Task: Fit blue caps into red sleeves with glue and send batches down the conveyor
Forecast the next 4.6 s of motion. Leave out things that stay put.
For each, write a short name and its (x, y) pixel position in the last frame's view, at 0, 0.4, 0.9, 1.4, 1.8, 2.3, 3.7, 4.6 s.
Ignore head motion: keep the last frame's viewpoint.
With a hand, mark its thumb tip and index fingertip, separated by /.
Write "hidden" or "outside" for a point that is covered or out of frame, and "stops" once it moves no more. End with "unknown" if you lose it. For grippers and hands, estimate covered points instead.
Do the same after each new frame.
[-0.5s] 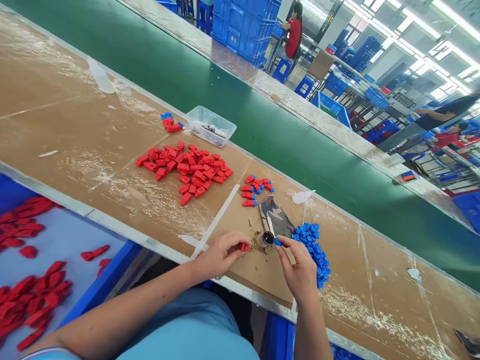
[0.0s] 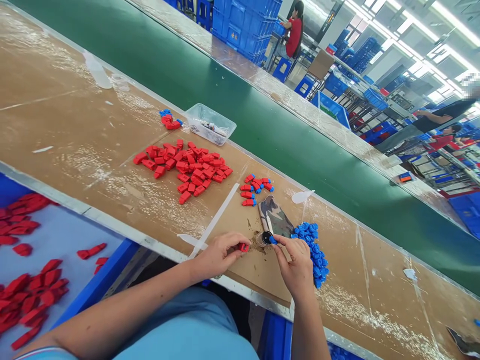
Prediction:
red plastic sleeve: (245, 247) (244, 248) (244, 246) (244, 248) (243, 257) (246, 255) (248, 274) (244, 240)
blue plastic cap: (272, 240) (272, 239) (261, 249) (251, 251) (250, 259) (253, 260) (255, 279) (250, 243)
left hand: (241, 250)/(250, 249) (241, 251)/(251, 249) (242, 251)/(249, 248) (243, 252)/(249, 247) (244, 257)/(248, 261) (247, 259)/(248, 259) (248, 280)/(249, 279) (244, 243)/(243, 247)
right hand: (276, 243)/(272, 238) (275, 243)/(270, 237) (265, 254)/(264, 245) (253, 255)/(251, 249) (252, 262)/(248, 261) (255, 265)/(253, 261) (265, 279)/(258, 262) (293, 268)/(289, 262)

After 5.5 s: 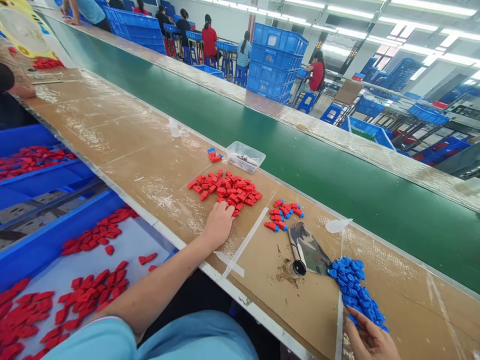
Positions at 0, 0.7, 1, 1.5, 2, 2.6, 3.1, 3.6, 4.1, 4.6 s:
red plastic sleeve: hidden (261, 255) (274, 271) (275, 274) (276, 274) (276, 273) (276, 274) (275, 276) (274, 283) (275, 288)
blue plastic cap: hidden (322, 292) (314, 280) (304, 270) (303, 270) (310, 270) (307, 274) (285, 280) (282, 287) (283, 293)
left hand: (231, 216)/(233, 215) (257, 258)/(264, 253) (270, 275)/(278, 268) (275, 280)/(282, 276) (274, 279)/(284, 277) (274, 279)/(280, 275) (274, 279)/(280, 277) (273, 281)/(280, 277) (274, 285)/(278, 287) (276, 290)/(279, 292)

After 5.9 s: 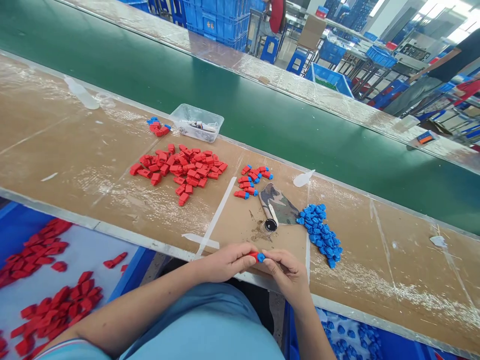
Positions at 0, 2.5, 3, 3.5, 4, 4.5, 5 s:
red plastic sleeve: (254, 256) (241, 197) stops
blue plastic cap: (261, 257) (248, 197) stops
red plastic sleeve: hidden hidden hidden (209, 214) (249, 233) stops
blue plastic cap: hidden hidden hidden hidden (286, 236) (278, 228) (275, 227)
left hand: (258, 259)/(255, 267) (241, 203)/(244, 195) (190, 200)/(191, 194) (209, 219)/(209, 212) (248, 240)/(255, 229) (247, 240)/(257, 232) (247, 240)/(258, 235)
right hand: (265, 260)/(259, 256) (329, 263)/(328, 265) unknown

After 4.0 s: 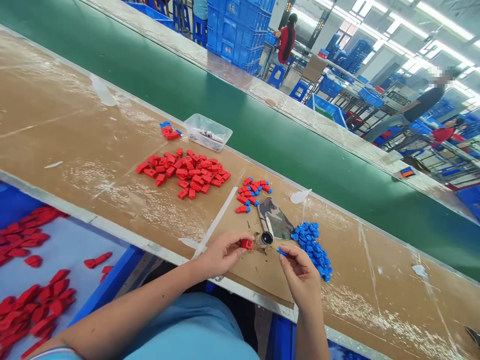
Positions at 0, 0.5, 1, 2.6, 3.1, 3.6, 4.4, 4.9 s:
red plastic sleeve: (247, 244) (247, 245) (246, 246) (246, 258) hidden hidden (237, 203) (237, 203)
blue plastic cap: (281, 251) (274, 242) (271, 241) (251, 260) hidden hidden (242, 208) (242, 207)
left hand: (245, 251)/(252, 241) (243, 251)/(254, 244) (244, 251)/(254, 247) (246, 260)/(248, 262) unknown
right hand: (283, 256)/(281, 248) (277, 245)/(273, 239) (274, 244)/(268, 238) (254, 262)/(247, 259) unknown

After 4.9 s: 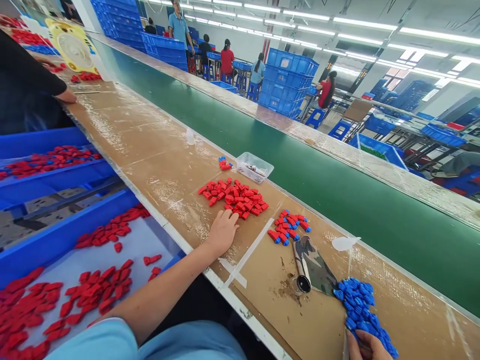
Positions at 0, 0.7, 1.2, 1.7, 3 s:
red plastic sleeve: hidden (254, 257) (260, 266) (269, 274) (280, 290)
blue plastic cap: hidden (339, 316) (325, 305) (319, 294) (300, 298)
left hand: (235, 223)/(237, 222) (253, 259)/(262, 258) (256, 270)/(267, 271) (267, 279)/(279, 276) (274, 293)/(283, 291)

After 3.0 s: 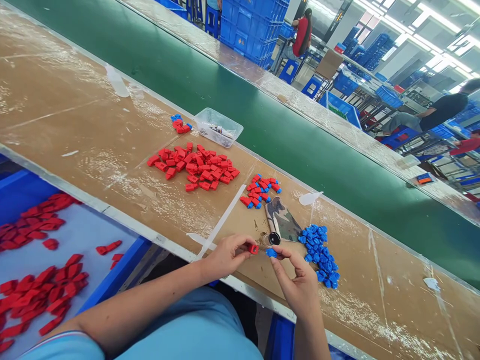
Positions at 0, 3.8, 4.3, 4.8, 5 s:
red plastic sleeve: (253, 249) (237, 207) (233, 189) stops
blue plastic cap: (271, 253) hidden (240, 188) stops
left hand: (248, 253)/(257, 250) (237, 211)/(237, 208) (229, 188)/(235, 184) (223, 186)/(230, 184) (226, 203)/(234, 200)

